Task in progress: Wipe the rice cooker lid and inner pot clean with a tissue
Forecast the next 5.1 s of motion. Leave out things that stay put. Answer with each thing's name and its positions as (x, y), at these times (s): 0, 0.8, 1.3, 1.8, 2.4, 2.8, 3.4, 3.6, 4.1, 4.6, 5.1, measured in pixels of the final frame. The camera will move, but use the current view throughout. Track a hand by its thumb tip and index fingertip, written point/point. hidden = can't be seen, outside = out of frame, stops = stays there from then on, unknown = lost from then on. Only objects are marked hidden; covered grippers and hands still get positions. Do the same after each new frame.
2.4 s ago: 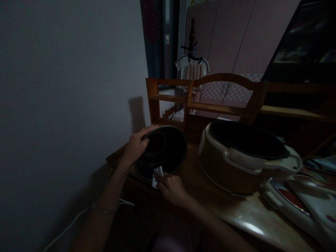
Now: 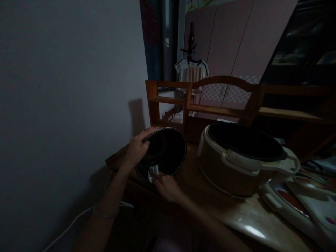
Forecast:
black inner pot: (161, 155) (160, 156) (159, 155) (161, 155) (164, 151) (161, 149) (160, 149) (161, 149) (165, 144) (167, 146) (161, 158)
white tissue: (153, 173) (153, 175) (158, 183) (172, 171) (165, 171) (159, 170) (163, 170) (163, 171) (163, 167) (161, 167) (147, 175)
left hand: (149, 142)/(160, 129) (147, 142)/(158, 129) (146, 142)/(156, 129) (148, 143)/(159, 129) (155, 135)/(165, 125) (152, 133)/(161, 124) (149, 134)/(158, 123) (150, 133)/(159, 123) (151, 145)/(138, 130) (149, 147)/(147, 135) (146, 141)/(150, 130)
right hand: (154, 178)/(149, 174) (154, 181)/(148, 177) (160, 189)/(152, 183) (175, 178)/(170, 167) (165, 179)/(161, 171) (157, 175)/(155, 171) (160, 180)/(159, 170) (164, 178)/(159, 170) (168, 174)/(161, 167) (163, 179)/(157, 168) (145, 184)/(140, 188)

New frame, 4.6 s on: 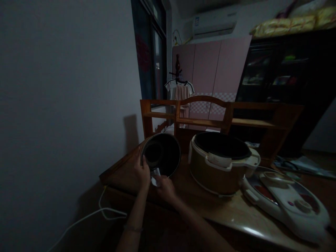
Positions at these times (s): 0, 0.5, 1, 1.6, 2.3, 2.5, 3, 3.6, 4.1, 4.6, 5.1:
black inner pot: (161, 155) (156, 166) (155, 163) (157, 162) (156, 161) (157, 160) (157, 162) (156, 162) (158, 163) stops
white tissue: (155, 176) (143, 182) (153, 182) (159, 180) (160, 179) (160, 179) (152, 179) (151, 181) (165, 180) stops
left hand: (144, 157)/(142, 147) (143, 152)/(146, 142) (143, 147)/(145, 141) (150, 145)/(150, 139) (148, 144)/(149, 139) (148, 144)/(151, 138) (145, 148)/(152, 138) (141, 149)/(149, 139) (144, 152)/(154, 140) (149, 150)/(159, 139) (147, 147)/(155, 139)
right hand: (158, 188)/(152, 178) (142, 190)/(138, 196) (150, 189)/(150, 187) (156, 188)/(157, 185) (156, 184)/(158, 182) (156, 184)/(157, 182) (149, 185)/(149, 185) (149, 187)/(147, 184) (163, 188)/(162, 182) (165, 190)/(163, 179) (163, 194)/(163, 177)

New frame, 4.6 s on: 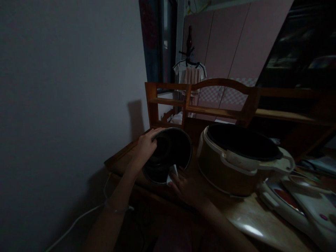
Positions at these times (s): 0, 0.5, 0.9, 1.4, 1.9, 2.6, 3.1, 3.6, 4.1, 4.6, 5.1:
black inner pot: (167, 155) (165, 153) (164, 153) (160, 160) (166, 158) (165, 154) (164, 152) (164, 152) (164, 153) (168, 155) (170, 155)
white tissue: (172, 174) (171, 174) (171, 174) (161, 187) (164, 183) (161, 178) (157, 176) (157, 176) (164, 175) (170, 177) (159, 177)
left hand: (155, 140)/(166, 129) (152, 137)/(161, 127) (150, 138)/(160, 126) (156, 139)/(160, 124) (150, 151)/(151, 135) (151, 143)/(152, 131) (156, 134)/(156, 128) (155, 133)/(155, 128) (154, 132)/(154, 128) (158, 136)/(160, 131) (159, 136)/(160, 130)
right hand: (171, 184)/(169, 172) (168, 188)/(169, 170) (175, 178)/(168, 172) (166, 193)/(159, 184) (170, 192)/(162, 185) (167, 188)/(162, 182) (159, 187)/(158, 180) (159, 187)/(157, 179) (155, 190)/(163, 177) (162, 196)/(166, 175) (148, 199)/(155, 173)

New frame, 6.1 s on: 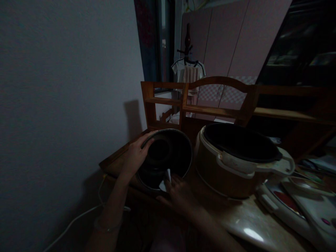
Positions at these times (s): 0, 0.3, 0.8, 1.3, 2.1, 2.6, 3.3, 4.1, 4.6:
black inner pot: (164, 160) (164, 159) (164, 159) (163, 161) (164, 162) (152, 163) (156, 160) (157, 156) (156, 156)
white tissue: (165, 181) (157, 183) (148, 178) (162, 184) (164, 185) (142, 188) (170, 173) (159, 176) (171, 167)
left hand: (155, 139)/(158, 132) (155, 138)/(158, 131) (154, 139)/(157, 132) (153, 141)/(157, 133) (153, 144)/(163, 133) (146, 139)/(159, 132) (153, 136)/(165, 130) (155, 134)/(167, 129) (152, 134)/(164, 128)
right hand: (159, 199)/(164, 177) (148, 202)/(154, 180) (134, 199)/(143, 176) (159, 201)/(158, 180) (162, 197)/(160, 182) (135, 210)/(136, 186) (167, 191)/(168, 168) (157, 187)/(155, 181) (168, 180)/(168, 169)

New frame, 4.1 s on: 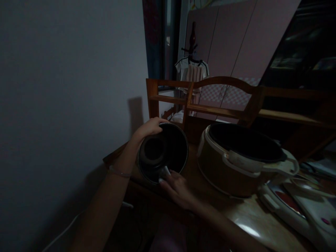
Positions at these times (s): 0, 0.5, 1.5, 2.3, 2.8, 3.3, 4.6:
white tissue: (164, 173) (175, 164) (178, 153) stops
right hand: (162, 183)/(160, 177) (172, 177)/(172, 166) (172, 163)/(174, 156) stops

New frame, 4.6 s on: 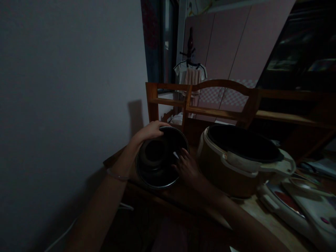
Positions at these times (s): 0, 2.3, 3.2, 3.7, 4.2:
white tissue: (176, 155) (193, 165) (180, 160) (183, 165) (181, 162)
right hand: (173, 166)/(175, 159) (199, 208)/(183, 189) (176, 170)/(171, 162) (180, 178)/(177, 167) (175, 173)/(175, 163)

